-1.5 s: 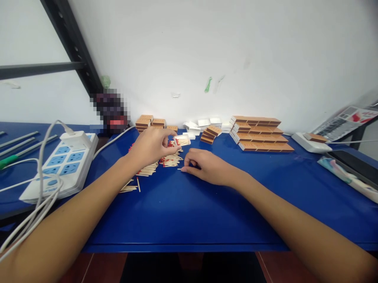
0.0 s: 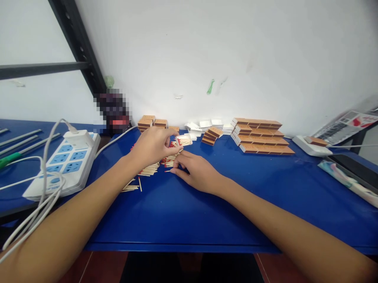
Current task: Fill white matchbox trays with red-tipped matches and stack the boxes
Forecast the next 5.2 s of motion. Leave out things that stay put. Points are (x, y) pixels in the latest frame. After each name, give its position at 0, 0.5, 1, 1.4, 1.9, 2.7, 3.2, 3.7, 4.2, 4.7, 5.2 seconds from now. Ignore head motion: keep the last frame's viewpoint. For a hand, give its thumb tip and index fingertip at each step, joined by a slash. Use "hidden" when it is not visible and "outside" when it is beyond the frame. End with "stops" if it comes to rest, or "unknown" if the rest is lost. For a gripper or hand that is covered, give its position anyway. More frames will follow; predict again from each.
white matchbox tray: (184, 141) (183, 141) (191, 150) (191, 150) (187, 143) (181, 139) (181, 140) (181, 139) (181, 143) (191, 149) (181, 139)
red-tipped match: (169, 171) (171, 172) (189, 145) hidden hidden hidden hidden hidden hidden hidden hidden
small bunch of red-tipped matches: hidden hidden hidden hidden hidden hidden (170, 171) (172, 176) (179, 165) (189, 145) hidden
left hand: (179, 147)/(177, 138) (179, 148)/(176, 139) (184, 156)/(185, 145) (185, 156)/(186, 145) (182, 150)/(181, 142) (176, 145)/(174, 139) (177, 146)/(174, 138) (177, 146)/(174, 138) (175, 149)/(175, 140) (186, 156)/(184, 147) (177, 145)/(176, 138)
right hand: (174, 170)/(176, 171) (173, 169)/(176, 171) (194, 143)/(195, 145) (195, 146)/(195, 148) (195, 146)/(195, 146) (175, 167)/(175, 167) (177, 167)/(179, 168) (178, 172)/(179, 175) (185, 162)/(186, 164) (195, 145)/(196, 147) (173, 170)/(173, 171)

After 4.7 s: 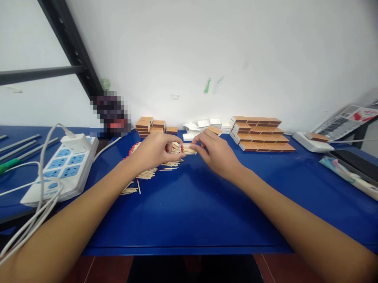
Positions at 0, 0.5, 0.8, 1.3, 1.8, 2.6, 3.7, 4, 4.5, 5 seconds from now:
white matchbox tray: (189, 149) (180, 140) (179, 140) (180, 140) (180, 141) (182, 143) (180, 141) (180, 142) (180, 142) (188, 150)
small bunch of red-tipped matches: (166, 170) (166, 171) (173, 171) (175, 173) (173, 178) hidden hidden hidden hidden hidden
red-tipped match: hidden hidden hidden hidden hidden hidden (166, 175) (174, 174) (178, 169) (188, 146)
left hand: (184, 156)/(182, 147) (175, 146)/(174, 139) (176, 147)/(174, 139) (176, 147)/(174, 140) (176, 147)/(174, 141) (177, 150)/(176, 141) (176, 147)/(174, 140) (176, 148)/(174, 140) (176, 148)/(174, 141) (183, 156)/(183, 147)
right hand: (193, 145)/(194, 147) (172, 171)/(172, 172) (180, 169)/(182, 170) (184, 168)/(184, 172) (178, 174)/(181, 178) (187, 152)/(188, 154) (173, 175)/(172, 173) (179, 172)/(183, 174) (184, 168)/(186, 170) (194, 147)/(195, 149)

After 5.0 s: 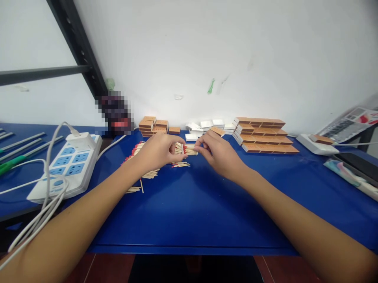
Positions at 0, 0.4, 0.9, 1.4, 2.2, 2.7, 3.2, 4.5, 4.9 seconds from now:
white matchbox tray: (191, 150) (191, 150) (184, 143) (183, 146) (184, 147) (184, 147) (185, 148) (186, 145) (190, 151)
red-tipped match: hidden hidden (179, 168) (179, 168) (179, 168) (180, 170) (188, 153) hidden hidden
red-tipped match: hidden hidden hidden (188, 159) (191, 164) (191, 164) (191, 163) (190, 163) (191, 148)
left hand: (185, 156)/(186, 147) (187, 156)/(185, 148) (180, 150)/(178, 141) (177, 152)/(177, 144) (178, 154)/(178, 144) (178, 153)/(178, 146) (179, 155)/(179, 146) (182, 152)/(180, 145) (186, 158)/(184, 152)
right hand: (197, 147)/(198, 149) (197, 147)/(197, 149) (190, 165)/(192, 167) (196, 156)/(195, 159) (199, 163)/(203, 167) (188, 170)/(188, 170) (196, 152)/(196, 155) (195, 162)/(197, 164) (198, 149)/(199, 151)

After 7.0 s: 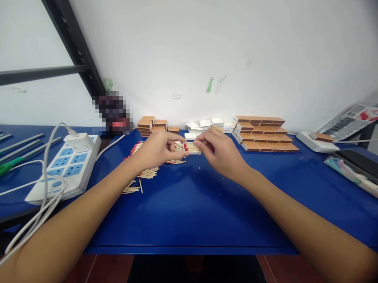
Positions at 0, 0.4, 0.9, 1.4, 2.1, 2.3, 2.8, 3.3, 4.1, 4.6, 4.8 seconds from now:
white matchbox tray: (192, 149) (185, 139) (184, 140) (185, 140) (185, 141) (183, 143) (192, 151) (183, 138) (182, 140) stops
small bunch of red-tipped matches: hidden hidden (178, 168) (182, 168) (180, 170) (183, 162) (191, 146) hidden hidden hidden hidden
left hand: (190, 155)/(188, 146) (184, 146)/(178, 140) (183, 146)/(179, 140) (184, 146)/(179, 139) (184, 147)/(179, 141) (182, 149)/(179, 142) (189, 157)/(187, 149) (182, 145)/(177, 140) (181, 146)/(177, 141) stops
right hand: (198, 142)/(197, 146) (185, 164)/(186, 161) (186, 163)/(187, 166) (190, 161)/(192, 165) (187, 167)/(188, 171) (190, 159)/(191, 162) (198, 146)/(198, 148) (184, 158)/(183, 157) (190, 165)/(191, 168) (188, 171)/(187, 173) (187, 171)/(189, 175)

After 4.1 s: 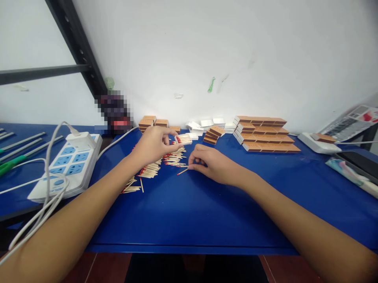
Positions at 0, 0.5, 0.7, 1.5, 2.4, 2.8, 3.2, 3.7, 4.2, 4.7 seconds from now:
white matchbox tray: (184, 140) (185, 140) (186, 142) (194, 150) (186, 141) (186, 141) (186, 141) (188, 146) (193, 150) (185, 141)
small bunch of red-tipped matches: (182, 171) (182, 174) (181, 175) (192, 146) hidden hidden hidden hidden hidden hidden
red-tipped match: hidden hidden hidden hidden (177, 167) (177, 167) (177, 167) (190, 147) hidden hidden
left hand: (183, 146)/(179, 141) (183, 146)/(179, 141) (184, 148)/(180, 142) (191, 157)/(189, 149) (185, 147)/(181, 140) (184, 147)/(181, 140) (184, 148)/(180, 140) (186, 152)/(183, 145) (190, 157)/(188, 149) (183, 147)/(179, 141)
right hand: (191, 165)/(192, 168) (189, 171)/(188, 173) (188, 171)/(190, 175) (198, 147)/(200, 148) (185, 166)/(187, 167) (185, 165)/(185, 166) (185, 165)/(185, 167) (198, 146)/(198, 148) (198, 145)/(199, 147) (186, 164)/(187, 166)

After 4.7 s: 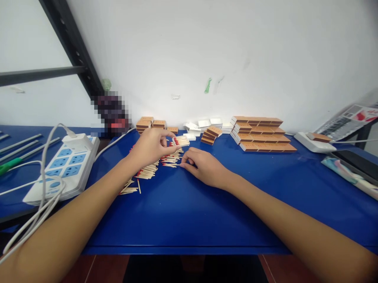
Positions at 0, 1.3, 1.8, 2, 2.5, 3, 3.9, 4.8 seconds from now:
white matchbox tray: (181, 141) (181, 141) (181, 141) (181, 142) (181, 142) (185, 148) (192, 156) (193, 170)
red-tipped match: hidden (168, 170) (169, 173) (170, 172) (172, 176) (187, 152) hidden hidden
left hand: (180, 148)/(176, 142) (179, 147)/(175, 142) (180, 148)/(176, 142) (180, 148)/(176, 142) (179, 149)/(176, 142) (182, 155)/(180, 148) (189, 162)/(188, 153) (189, 178)/(187, 168)
right hand: (183, 165)/(184, 166) (176, 170)/(177, 172) (178, 171)/(178, 172) (177, 171)/(177, 172) (178, 174)/(180, 175) (194, 148)/(195, 151) (195, 148)/(196, 148) (191, 169)/(199, 167)

